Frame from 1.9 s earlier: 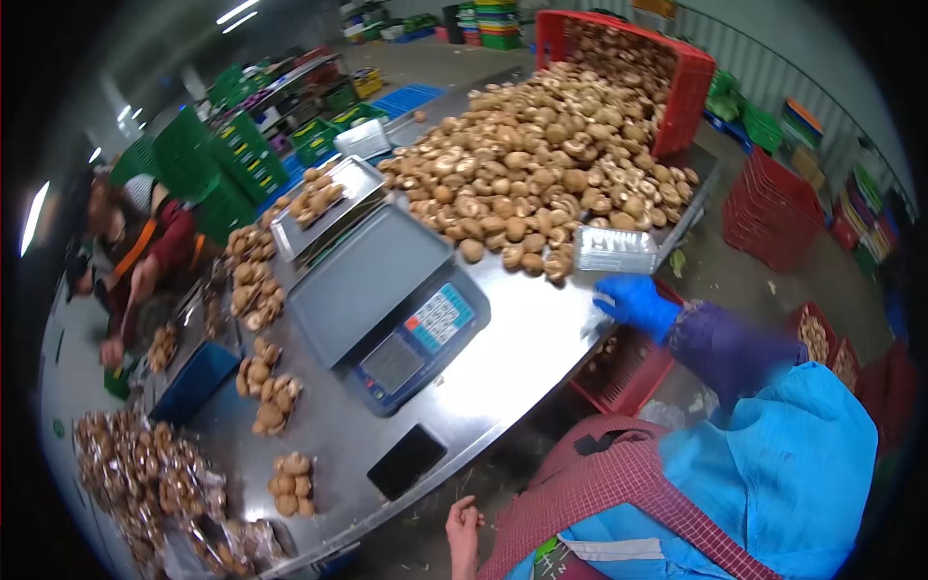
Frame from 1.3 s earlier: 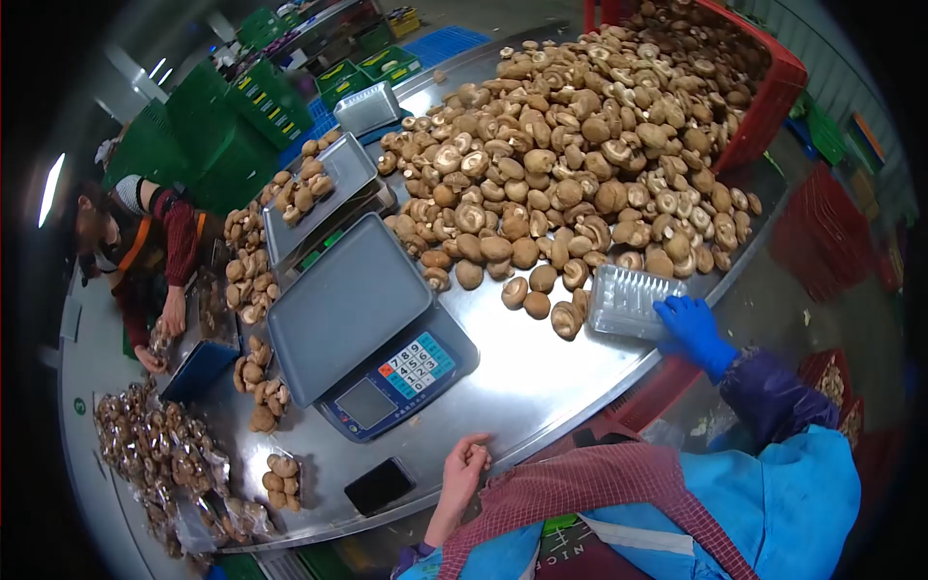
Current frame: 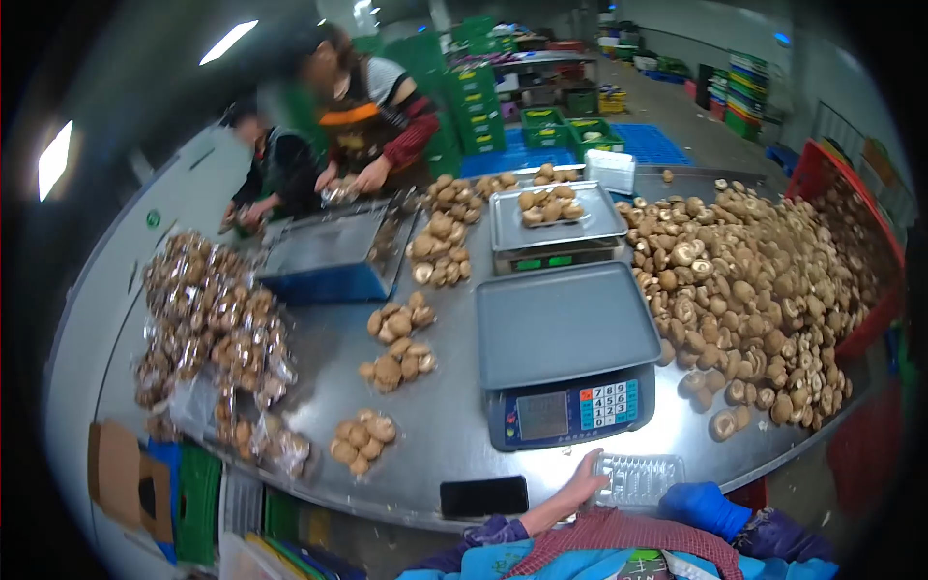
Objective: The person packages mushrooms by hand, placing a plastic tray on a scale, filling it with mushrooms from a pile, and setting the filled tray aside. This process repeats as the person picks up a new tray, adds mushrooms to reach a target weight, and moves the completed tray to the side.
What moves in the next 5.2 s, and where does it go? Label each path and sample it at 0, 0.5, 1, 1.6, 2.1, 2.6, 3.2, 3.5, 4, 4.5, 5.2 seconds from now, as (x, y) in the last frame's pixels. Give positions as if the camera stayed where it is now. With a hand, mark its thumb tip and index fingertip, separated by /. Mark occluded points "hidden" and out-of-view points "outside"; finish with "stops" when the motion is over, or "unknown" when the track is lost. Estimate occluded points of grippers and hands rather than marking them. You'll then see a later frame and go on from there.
stack of clear plastic trays: (641, 481) (640, 474) (641, 471) (641, 474) (660, 479) stops
clear plastic tray: hidden hidden hidden hidden hidden (707, 404) (726, 380) (720, 396) (686, 367) (571, 336) (569, 333)
round brown mushroom: hidden hidden hidden hidden hidden hidden hidden (760, 361) (754, 363) (619, 310) (602, 321)
left hand: (606, 479)/(600, 453) (608, 470)/(600, 445) (610, 467)/(601, 438) (607, 463)/(596, 445) (624, 485)/(611, 457) (700, 399)/(698, 396) (718, 389)/(716, 375) (702, 416)/(699, 394) (675, 392)/(668, 374) (540, 353)/(533, 318) (493, 346)/(491, 328)
right hand: (663, 515)/(667, 507) (665, 511)/(666, 507) (664, 510)/(664, 501) (694, 480)/(698, 473) (713, 451)/(716, 443) (740, 418)/(738, 410) (755, 345)/(763, 322) (775, 345)/(773, 335) (777, 348)/(765, 342) (617, 317)/(617, 286) (674, 326)/(672, 316)

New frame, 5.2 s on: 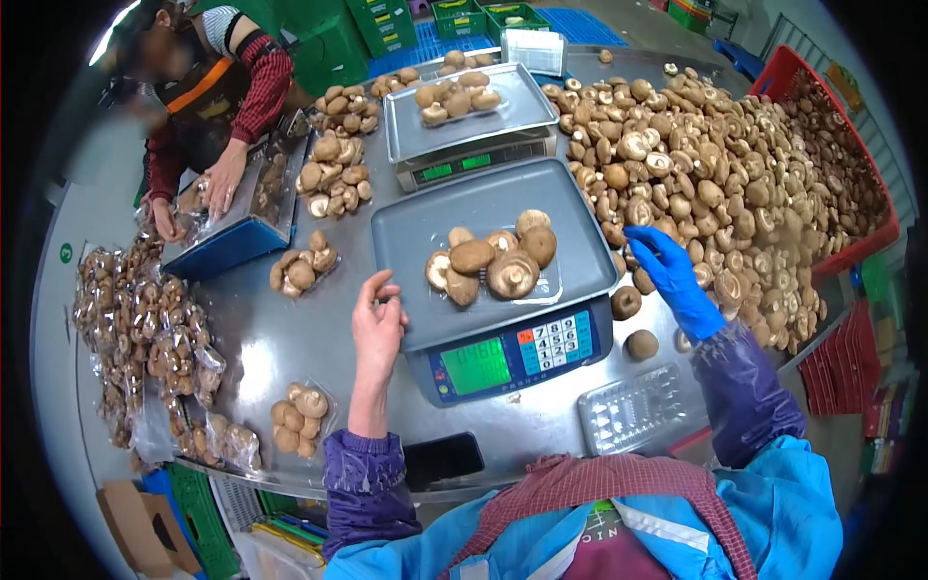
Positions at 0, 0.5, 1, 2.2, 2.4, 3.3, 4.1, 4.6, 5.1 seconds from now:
small brown mushroom: (641, 345) (641, 343) (662, 320) hidden hidden hidden hidden hidden hidden
oval brown mushroom: hidden hidden hidden (621, 201) (609, 200) (539, 264) (541, 279) stops
left hand: (396, 300)/(391, 275) (401, 336)/(398, 315) (409, 346)/(408, 326) (409, 336)/(404, 317) (406, 339)/(400, 319) (491, 256)/(478, 235) (493, 281)/(474, 242) (487, 281)/(473, 246) (473, 279)/(464, 235)
right hand: (635, 248)/(630, 233) (634, 356)/(640, 332) (659, 331)/(664, 305) (609, 210)/(614, 206) (594, 207)/(602, 198) (544, 270)/(543, 256) (504, 213)/(509, 188) (506, 259)/(498, 230) (549, 202)/(535, 176)

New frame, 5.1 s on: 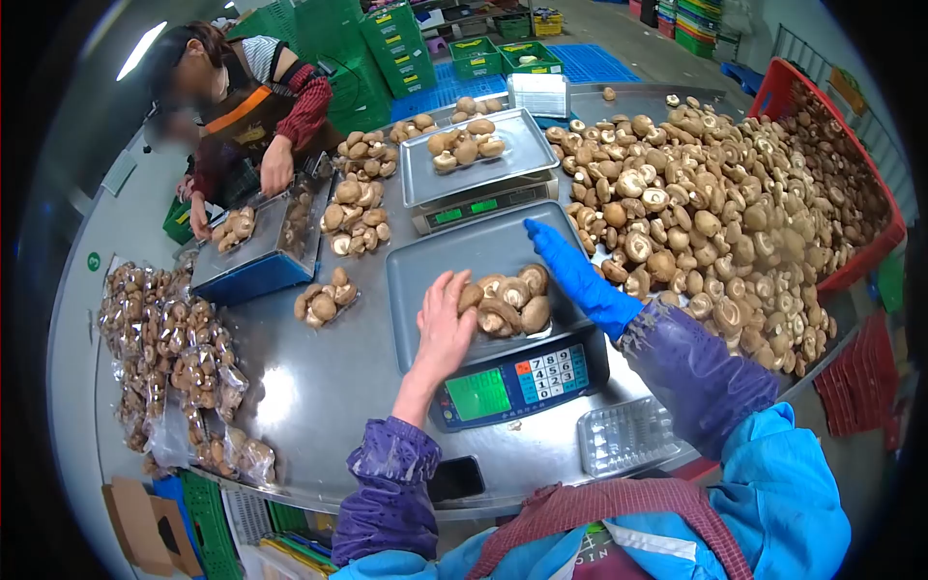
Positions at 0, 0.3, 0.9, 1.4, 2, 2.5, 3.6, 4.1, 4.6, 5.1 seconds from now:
clear plastic tray: (500, 306) (500, 306) (491, 309) (381, 282) (263, 239) (266, 232) (266, 232) (266, 232) hidden hidden
oval brown mushroom: (535, 315) (535, 315) (533, 313) (421, 271) hidden hidden hidden hidden hidden hidden
dark brown mushroom: hidden hidden hidden hidden (656, 357) (656, 357) (757, 439) hidden hidden hidden
left hand: (472, 313)/(464, 275) (401, 317)/(389, 290) (435, 336)/(440, 318) (352, 328)/(341, 299) (264, 271)/(261, 275) (278, 282)/(274, 273) (575, 452)/(572, 431) (606, 436)/(598, 408) (594, 444)/(590, 422) (587, 449)/(581, 423)
right hand: (536, 243)/(526, 220) (605, 242)/(585, 244) (548, 286)/(546, 274) (448, 252)/(460, 244) (650, 296)/(640, 295) (644, 298)/(641, 296) (764, 443)/(773, 431) (665, 462)/(667, 459) (654, 469)/(652, 467) (649, 477)/(647, 473)

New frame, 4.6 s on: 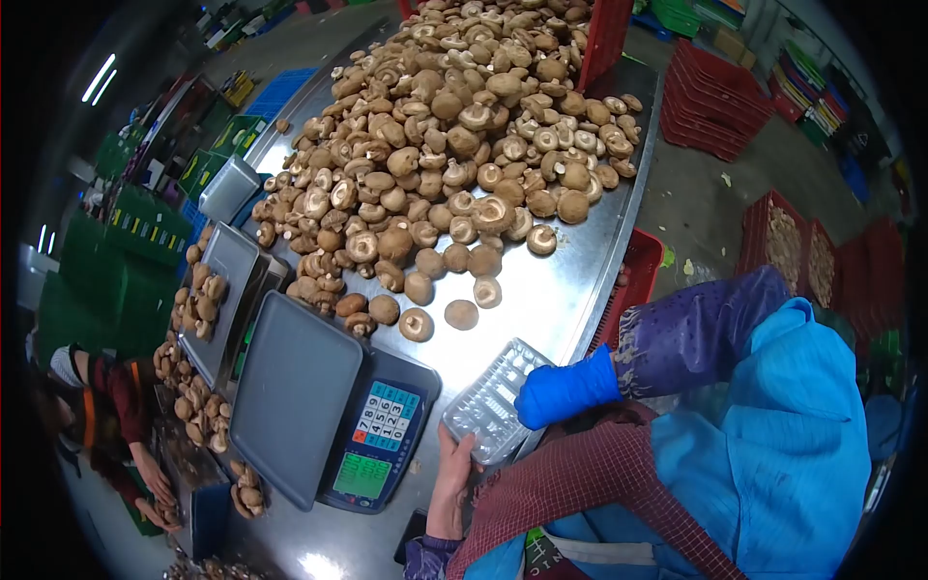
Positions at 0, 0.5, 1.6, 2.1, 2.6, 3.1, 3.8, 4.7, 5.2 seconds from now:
stack of clear plastic trays: (500, 402) (500, 408) (499, 409) (503, 406) (502, 409) (503, 408) (496, 410) (464, 456) (464, 456)
clear plastic tray: hidden hidden hidden hidden hidden hidden hidden (499, 424) (514, 408)
left hand: (470, 435)/(457, 416) (471, 442)/(453, 422) (455, 439)/(452, 427) (458, 439)/(452, 427) (455, 440)/(451, 428) (452, 441)/(451, 428) (444, 441)/(451, 427) (476, 395)/(442, 362) (495, 382)/(466, 350)
right hand: (539, 412)/(536, 411) (541, 421)/(537, 419) (536, 418)/(535, 415) (540, 418)/(539, 418) (537, 417)/(535, 414) (537, 417)/(536, 415) (530, 416)/(528, 413) (514, 429)/(515, 427) (535, 419)/(533, 419)

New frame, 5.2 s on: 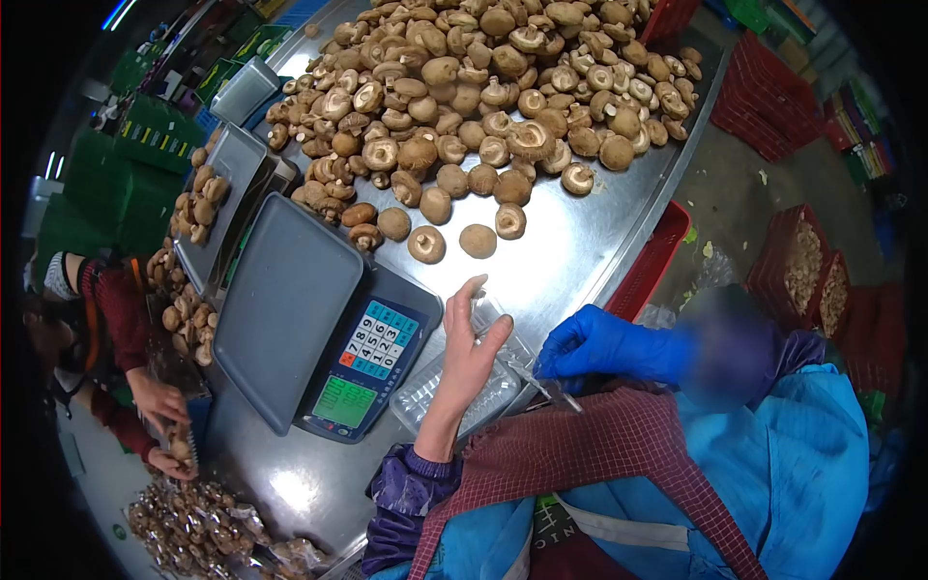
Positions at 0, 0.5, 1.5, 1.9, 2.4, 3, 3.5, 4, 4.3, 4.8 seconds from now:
clear plastic tray: (522, 355) (530, 346) (486, 272) (498, 144) (492, 169) (357, 254) (271, 323) stops
large brown mushroom: (529, 141) (529, 141) (529, 141) (537, 133) (548, 121) (389, 235) (281, 314) stops
brown mushroom with short stem: hidden hidden hidden hidden hidden hidden (407, 152) (245, 267) (271, 281) (273, 270)
left hand: (508, 323)/(481, 280) (522, 320)/(487, 271) (471, 270)/(467, 265) (500, 155)/(496, 154) (492, 223)/(470, 196) (355, 330)/(324, 288) (265, 390)/(253, 370) (280, 336)/(223, 321) (293, 337)/(246, 317) (218, 415)/(213, 402)
right hand: (546, 373)/(542, 372) (549, 358)/(552, 363) (537, 269)/(533, 266) (533, 80)/(535, 51) (543, 69)/(526, 75) (413, 104)/(401, 88) (415, 171)/(391, 138) (249, 285)/(234, 256) (268, 291)/(259, 255) (352, 174)/(357, 185)

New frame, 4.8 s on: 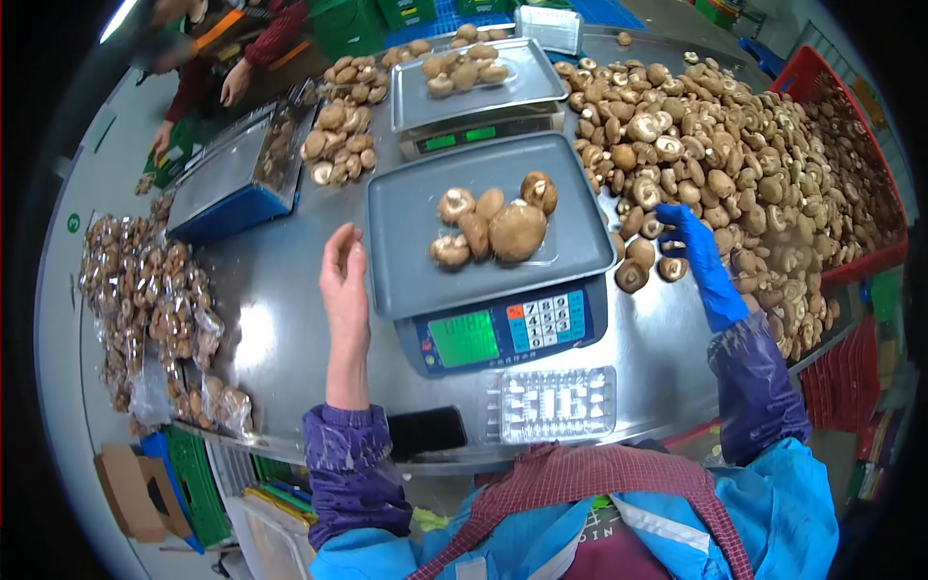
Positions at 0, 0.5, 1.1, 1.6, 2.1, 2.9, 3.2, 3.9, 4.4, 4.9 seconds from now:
clear plastic tray: (496, 225) (496, 225) (496, 225) (492, 226) (448, 216) (240, 180) (236, 173) (236, 173) (236, 173) hidden
clear plastic tray: hidden hidden hidden hidden hidden hidden hidden hidden (589, 400) (686, 341)
large brown mushroom: (516, 231) (516, 231) (516, 231) (520, 235) (481, 218) (247, 163) (242, 155) (242, 155) hidden hidden
brown mushroom with short stem: (538, 191) (538, 191) (538, 191) (533, 190) (496, 172) hidden hidden hidden hidden hidden
left hand: (357, 243)/(351, 226) (346, 268)/(343, 252) (422, 264)/(414, 238) (429, 259)/(427, 235) (397, 254)/(393, 227) (234, 227)/(230, 215) (237, 215)/(235, 209) (431, 366)/(437, 348) (551, 393)/(553, 379) (660, 340)/(661, 332)
right hand: (680, 210)/(658, 212) (680, 243)/(658, 242) (594, 201)/(590, 179) (539, 179)/(545, 168) (509, 153)/(496, 158) (596, 220)/(579, 236) (591, 341)/(586, 342) (582, 446)/(586, 435) (604, 446)/(607, 421) (729, 359)/(742, 343)

